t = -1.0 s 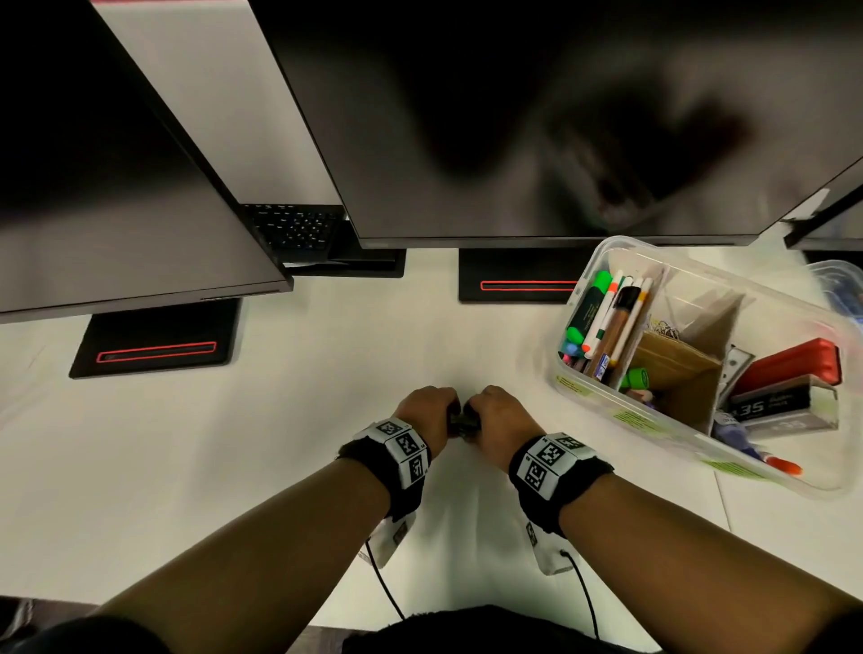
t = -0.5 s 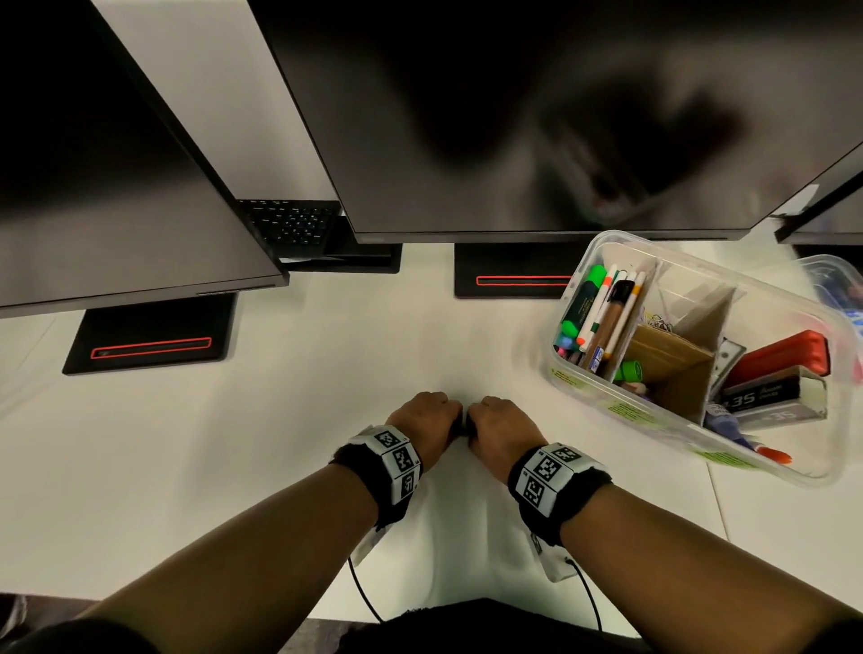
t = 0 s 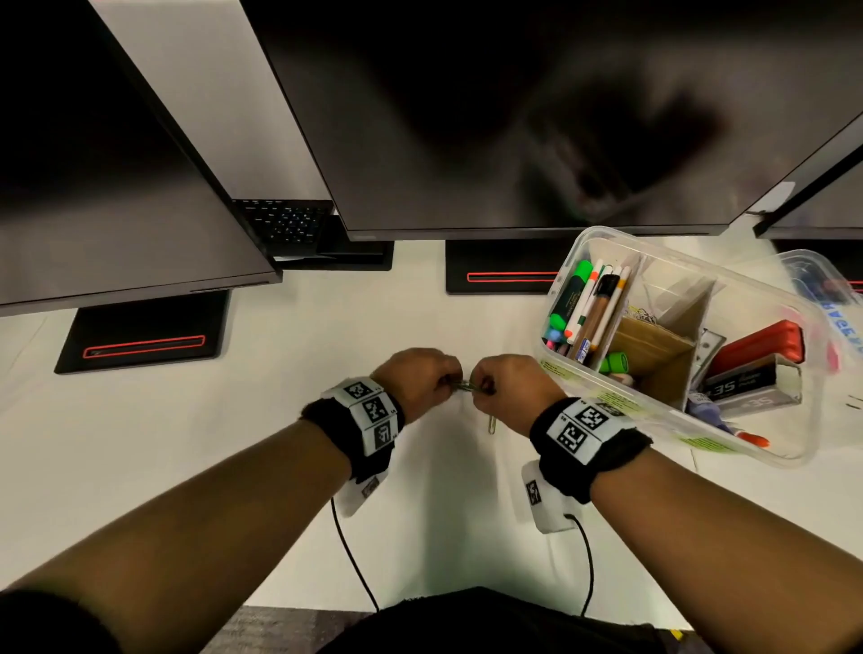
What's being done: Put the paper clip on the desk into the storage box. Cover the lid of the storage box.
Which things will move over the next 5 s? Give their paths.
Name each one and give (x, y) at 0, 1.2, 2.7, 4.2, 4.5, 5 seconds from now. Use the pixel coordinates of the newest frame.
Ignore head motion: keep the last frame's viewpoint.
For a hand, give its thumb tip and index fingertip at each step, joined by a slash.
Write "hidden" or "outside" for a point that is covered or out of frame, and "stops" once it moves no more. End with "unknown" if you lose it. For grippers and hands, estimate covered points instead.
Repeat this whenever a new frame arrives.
clear plastic storage box: (678, 345) (678, 345) (678, 345) (650, 346) (638, 341) (625, 339)
clear lid with pink handle: (829, 330) (829, 330) (829, 330) (829, 330) (829, 330) outside
small bunch of paper clips: (465, 387) (468, 330) hidden hidden hidden hidden
single yellowish paper clip: (492, 425) (492, 425) (436, 439) hidden hidden hidden
left hand: (455, 382)/(459, 379) (473, 333)/(487, 332) (405, 388)/(423, 390) (654, 302)/(680, 297) (600, 292)/(627, 279) (493, 341)/(533, 283)
right hand: (476, 392)/(471, 388) (466, 339)/(472, 340) (442, 430)/(440, 429) (782, 363)/(791, 332) (770, 340)/(781, 316) (782, 417)/(775, 404)

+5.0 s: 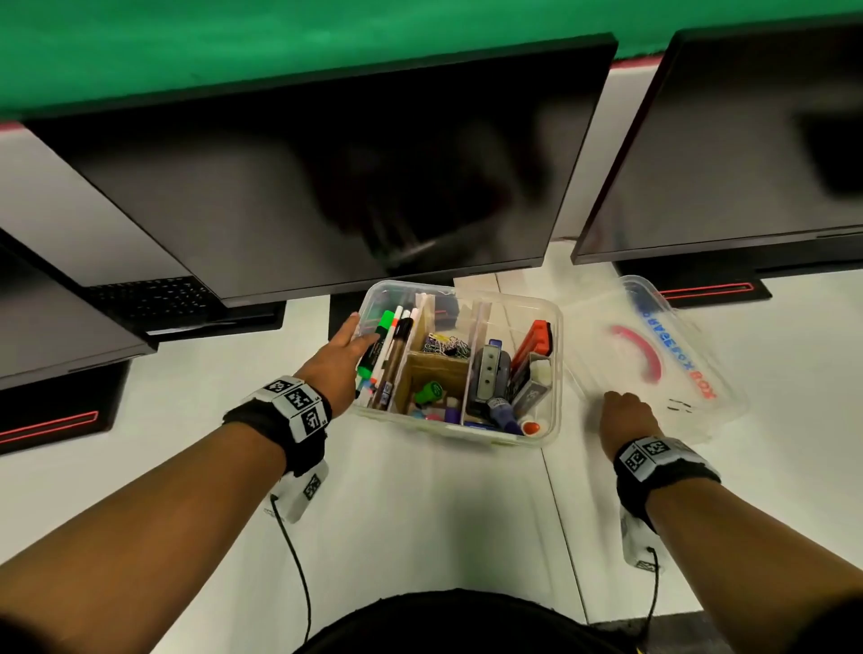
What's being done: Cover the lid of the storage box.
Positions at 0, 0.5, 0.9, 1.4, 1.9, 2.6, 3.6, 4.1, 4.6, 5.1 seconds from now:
clear plastic storage box: (456, 364) (393, 378) (303, 409) (293, 423) (293, 423) (293, 423) (314, 414) (315, 414) (309, 418) (309, 418)
clear lid with pink handle: (645, 359) (542, 322) (409, 305) (278, 317) (309, 364) (320, 389) (336, 395) (332, 398) stops
left hand: (344, 380)/(377, 325) (291, 403)/(320, 351) (211, 440)/(240, 383) (171, 345)/(175, 310) (168, 345)/(165, 352) (211, 365)/(194, 390) (219, 374)/(215, 363) (218, 390)/(204, 371) (278, 495)/(290, 396) (284, 492)/(295, 396)
right hand: (614, 415)/(614, 404) (568, 381)/(568, 358) (445, 313)/(424, 294) (250, 296)/(224, 286) (346, 309)/(399, 284) (399, 387)/(415, 375) (413, 400)/(435, 377) (410, 382)/(430, 378) (311, 396)/(327, 315) (310, 399)/(330, 324)

